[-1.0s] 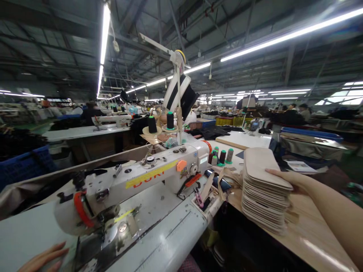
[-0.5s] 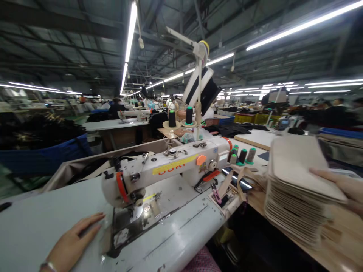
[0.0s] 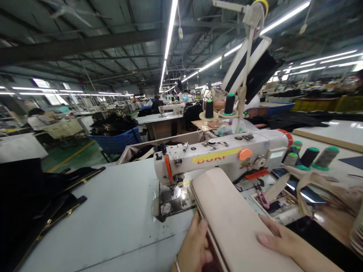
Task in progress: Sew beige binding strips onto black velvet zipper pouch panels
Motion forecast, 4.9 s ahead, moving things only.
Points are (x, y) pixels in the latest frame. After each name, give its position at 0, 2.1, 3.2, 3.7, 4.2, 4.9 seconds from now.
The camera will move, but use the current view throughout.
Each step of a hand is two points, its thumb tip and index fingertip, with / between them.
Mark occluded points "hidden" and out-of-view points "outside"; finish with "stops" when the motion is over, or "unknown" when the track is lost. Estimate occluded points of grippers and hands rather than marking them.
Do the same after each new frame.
stack of beige panels: (238, 225) (218, 194) stops
beige fabric panel: hidden (185, 236) (178, 225) (179, 225) (179, 226) (181, 236)
black velvet zipper panel: hidden hidden outside outside (50, 189) (116, 225)
left hand: (210, 225)/(208, 207) (175, 223)/(180, 208) (163, 216)/(167, 204) outside (71, 218)/(88, 201) (109, 187)/(112, 188)
right hand: (258, 227)/(245, 221) (201, 237)/(198, 219) (181, 223)/(177, 209) unknown

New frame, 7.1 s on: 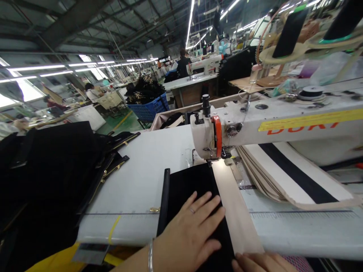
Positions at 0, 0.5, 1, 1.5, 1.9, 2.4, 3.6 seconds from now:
beige fabric panel: (235, 215) (230, 202) (225, 183) (223, 173) (220, 168) stops
black velvet zipper panel: (190, 204) (189, 186) (189, 174) (186, 160) (185, 152) (184, 144) (180, 141)
left hand: (218, 249)/(226, 219) (219, 226)/(224, 207) (215, 221)/(223, 216) (210, 197)/(217, 195) (208, 180)/(213, 180) (205, 169)/(210, 169) (209, 176)/(209, 163)

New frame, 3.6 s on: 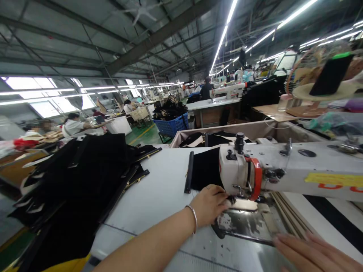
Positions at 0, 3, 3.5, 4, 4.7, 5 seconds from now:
beige panel with striped face: (335, 223) outside (249, 262) (246, 251) outside outside
black velvet zipper panel: (102, 155) (102, 155) (93, 161) (101, 155) (198, 270) outside
left hand: (232, 213)/(232, 197) (241, 232)/(244, 219) (114, 169)/(125, 160) (122, 158)/(129, 149) (216, 203)/(215, 199) (227, 207)/(228, 204)

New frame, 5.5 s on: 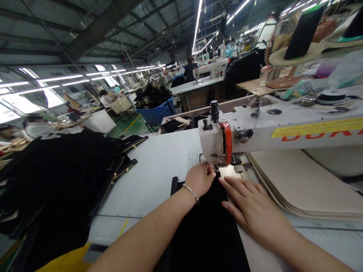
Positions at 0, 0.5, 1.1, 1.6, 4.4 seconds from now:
beige panel with striped face: (252, 242) (256, 250) outside (260, 260) (235, 193)
black velvet zipper panel: (205, 230) (208, 241) (207, 249) (208, 246) (196, 179)
left hand: (213, 173)/(212, 173) (212, 171)/(213, 171) outside (210, 190)/(222, 182) (222, 229)/(230, 225)
right hand: (225, 204)/(222, 180) (225, 204)/(221, 181) (230, 202)/(222, 183) (230, 202)/(222, 184) (248, 238)/(233, 221)

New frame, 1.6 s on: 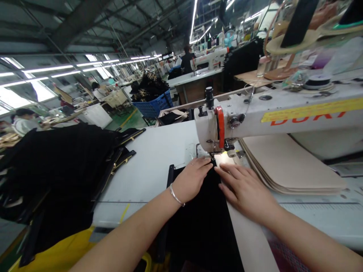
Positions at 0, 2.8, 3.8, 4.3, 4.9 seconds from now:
beige panel with striped face: (247, 230) (228, 177) (223, 161) stops
black velvet zipper panel: (201, 219) (192, 168) (188, 144) (187, 140) (186, 140)
left hand: (205, 175)/(216, 168) (215, 207)/(223, 205) (211, 168)/(214, 169) (209, 161)/(213, 162) (209, 162)/(213, 163)
right hand: (223, 186)/(217, 170) (237, 213)/(225, 200) (224, 180)/(216, 168) (223, 176)/(215, 163) (224, 177)/(216, 163)

